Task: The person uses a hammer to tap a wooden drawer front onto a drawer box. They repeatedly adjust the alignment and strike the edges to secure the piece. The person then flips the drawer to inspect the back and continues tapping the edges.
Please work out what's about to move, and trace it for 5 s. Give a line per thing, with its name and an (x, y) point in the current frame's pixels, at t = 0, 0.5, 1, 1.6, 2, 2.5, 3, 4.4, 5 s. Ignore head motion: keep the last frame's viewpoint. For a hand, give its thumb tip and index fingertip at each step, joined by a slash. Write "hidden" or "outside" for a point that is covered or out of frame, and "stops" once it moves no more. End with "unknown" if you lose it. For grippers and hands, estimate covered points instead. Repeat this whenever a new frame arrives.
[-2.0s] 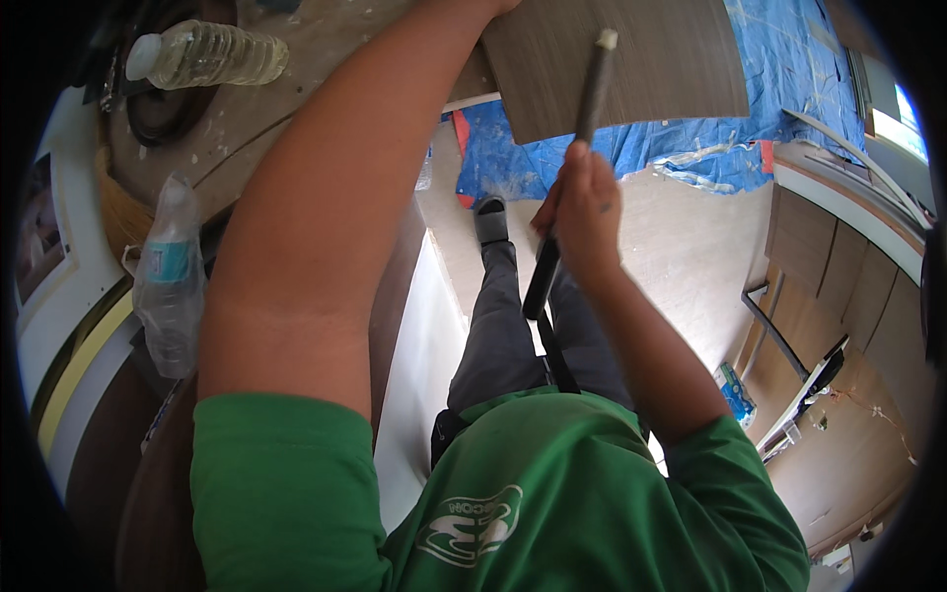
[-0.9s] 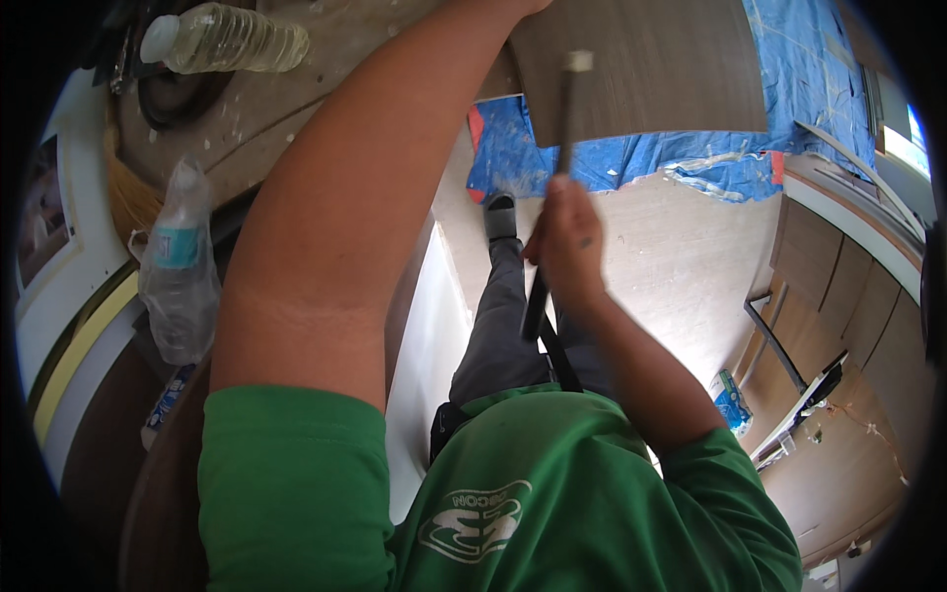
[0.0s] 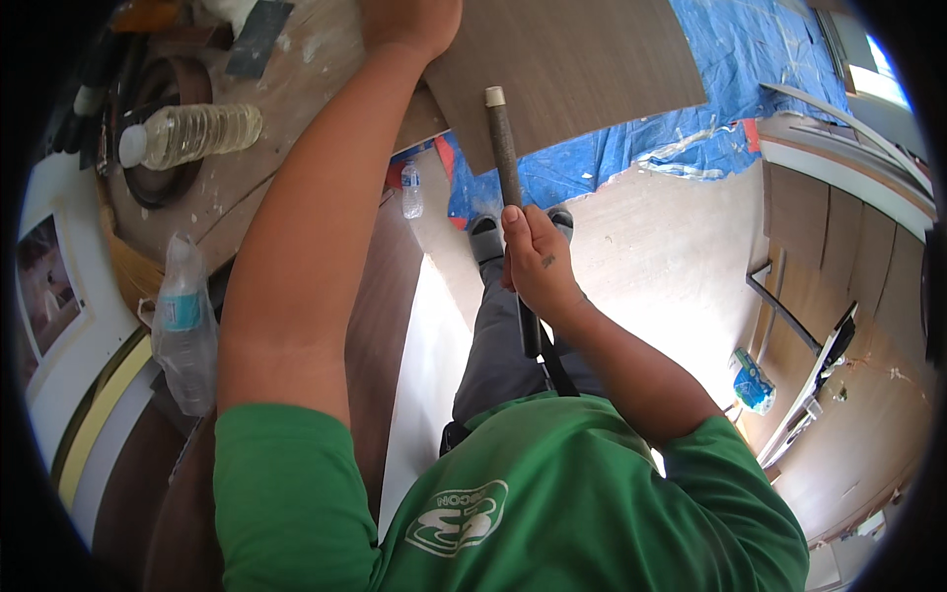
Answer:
flat metal file with black handle: (515, 219) (699, 249) (699, 317) (712, 302) (757, 289) (766, 288) (764, 302) (695, 176) (682, 160)
left hand: outside outside (675, 201)/(699, 155) (453, 214)/(441, 162) (554, 121)/(467, 143) (748, 113)/(699, 71) (642, 97)/(626, 38) unknown
right hand: (498, 219)/(503, 243) (711, 220)/(696, 243) (705, 298)/(694, 318) (713, 284)/(707, 305) (758, 273)/(753, 289) (765, 283)/(761, 297) (763, 301)/(760, 313) (692, 156)/(671, 131) (674, 133)/(655, 123)

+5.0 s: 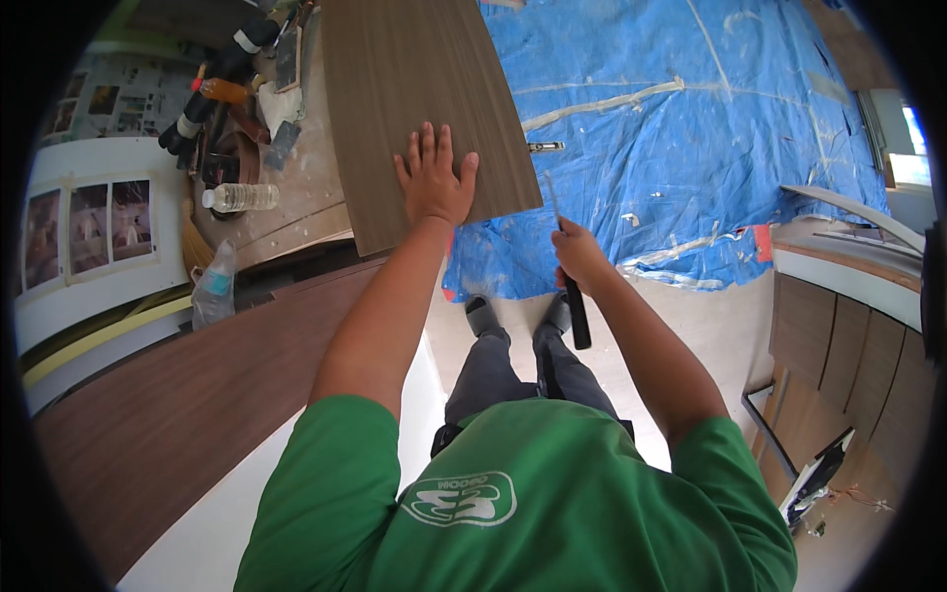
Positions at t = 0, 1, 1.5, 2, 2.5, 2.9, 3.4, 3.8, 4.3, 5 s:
flat metal file with black handle: (565, 259) (666, 390) (699, 346) (712, 289) (720, 223) (721, 166) (665, 32) outside outside (268, 95)
left hand: (472, 155)/(443, 125) (330, 310)/(286, 294) (428, 325)/(427, 328) (466, 313)/(464, 317) (479, 328)/(497, 331) (517, 335)/(533, 330) (597, 268)/(607, 266) (409, 173)/(402, 183) (381, 140)/(354, 171) (382, 139)/(358, 168)
right hand: (552, 235)/(546, 226) (658, 405)/(656, 399) (690, 357)/(687, 357) (683, 337)/(682, 335) (719, 303)/(718, 299) (705, 168)/(705, 171) (658, 40)/(666, 44) outside (340, 1)/(335, 1) (284, 96)/(276, 98)

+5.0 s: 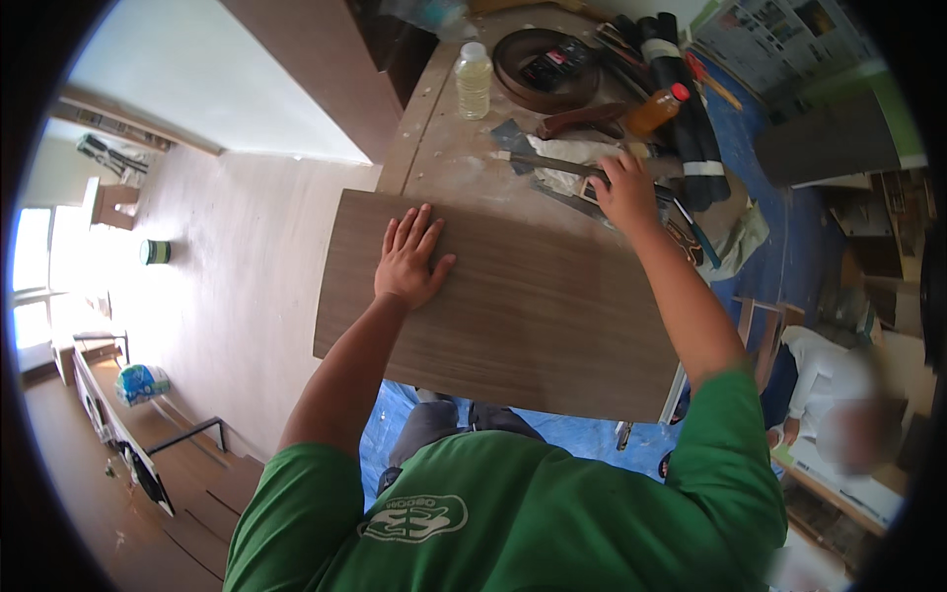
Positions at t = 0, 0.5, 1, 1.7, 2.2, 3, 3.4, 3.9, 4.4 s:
steel ruler: (574, 204) (583, 212) (585, 232) (388, 330) (279, 327) (275, 263) (261, 361) (277, 367) (269, 383)
left hand: (450, 256)/(439, 218) (456, 255)/(444, 218) (460, 254)/(448, 216) (466, 253)/(453, 214) (334, 336)/(328, 318) (357, 358)/(376, 367) (364, 365)/(381, 362) (370, 361)/(386, 367) (379, 377)/(384, 358)
right hand: (591, 179)/(599, 169) (624, 235)/(628, 222) (624, 232)/(632, 229) (486, 300)/(480, 293) (373, 298)/(382, 299) (385, 238)/(371, 220) (345, 350)/(332, 332) (363, 360)/(348, 342) (354, 377)/(333, 353)

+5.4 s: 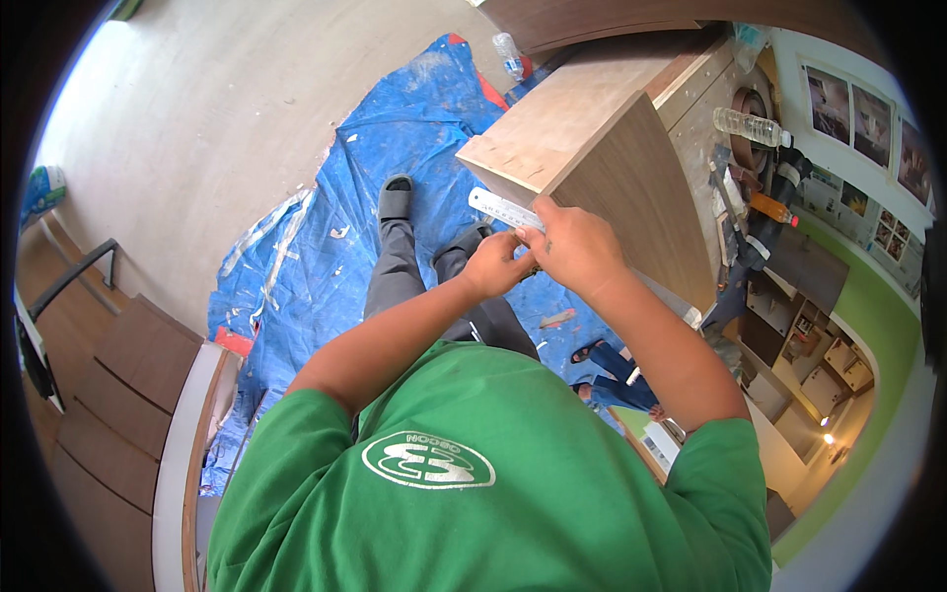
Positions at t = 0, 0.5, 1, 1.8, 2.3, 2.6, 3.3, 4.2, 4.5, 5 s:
steel ruler: (570, 244) (670, 156) (605, 239) (683, 146) (629, 230) (702, 132) (716, 124) (633, 256) (635, 254) (668, 213)
left hand: (541, 254)/(533, 246) (545, 252)/(541, 249) (543, 255)/(537, 257) (539, 258)/(538, 258) (537, 259)/(537, 257) (535, 259)/(535, 258) (524, 253)/(516, 232) (639, 94)/(633, 88) (633, 95)/(629, 87) (500, 213)/(505, 194)
right hand: (527, 231)/(548, 223) (622, 139)/(637, 143) (558, 216)/(575, 219) (634, 120)/(653, 135) (578, 199)/(600, 211) (666, 97)/(682, 118) (676, 86)/(685, 103) (636, 220)/(632, 232) (637, 219)/(633, 231) (676, 167)/(655, 174)

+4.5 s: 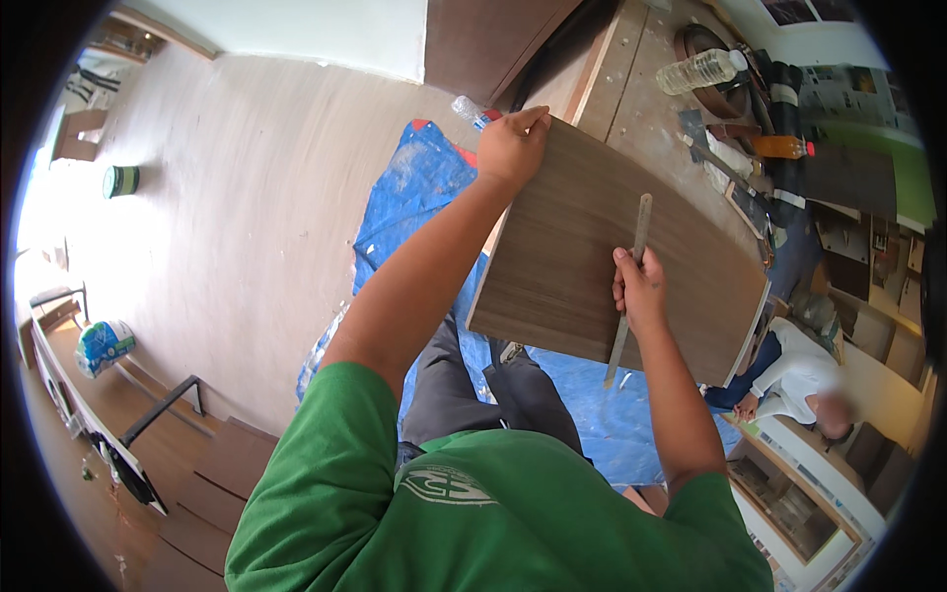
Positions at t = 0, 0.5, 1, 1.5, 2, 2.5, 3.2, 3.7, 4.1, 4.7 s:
steel ruler: (630, 287) (632, 235) (614, 171) (624, 138) (585, 201) (592, 139) (570, 285) (588, 198) (542, 371) (581, 290)
left hand: (545, 122)/(542, 113) (460, 307)/(459, 287) (527, 249)/(511, 204) (507, 319)/(491, 269) (527, 328)/(533, 311) (531, 332)/(534, 310) (535, 330)/(536, 307) (501, 327)/(491, 297) (450, 335)/(458, 343) (399, 375)/(394, 379)
right hand: (617, 248)/(621, 261) (615, 180)/(605, 196) (560, 146)/(570, 149) (576, 118)/(578, 112) (564, 206)/(558, 198) (573, 149)/(573, 144) (540, 287)/(537, 278) (566, 197)/(562, 186) (515, 359)/(505, 343) (553, 268)/(535, 246)

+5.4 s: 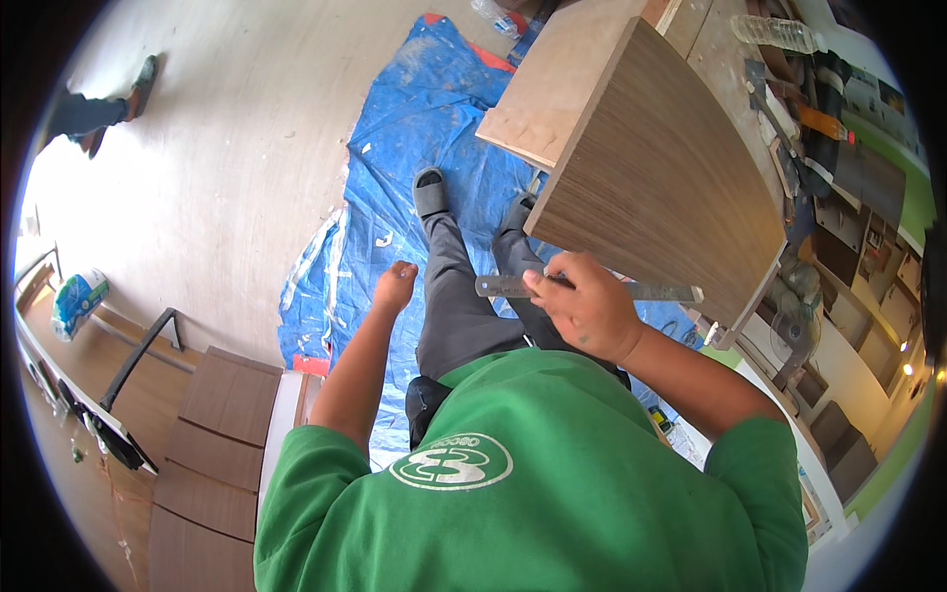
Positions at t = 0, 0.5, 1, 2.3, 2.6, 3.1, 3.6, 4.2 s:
steel ruler: (589, 289) (610, 244) (613, 244) (626, 223) (634, 213) (664, 158) (713, 70) (768, 55)
left hand: (416, 266)/(412, 269) (493, 237)/(494, 240) (559, 266)/(559, 245) (566, 258)/(569, 242) (552, 233)/(541, 198) (550, 232)/(551, 214) (553, 228)/(548, 174) (567, 220)/(565, 162)
right hand: (545, 290)/(534, 268) (553, 238)/(569, 231) (554, 238)/(567, 241) (568, 208)/(587, 216) (580, 189)/(599, 196) (610, 142)/(629, 145) (656, 35)/(653, 16) (673, 19)/(676, 10)

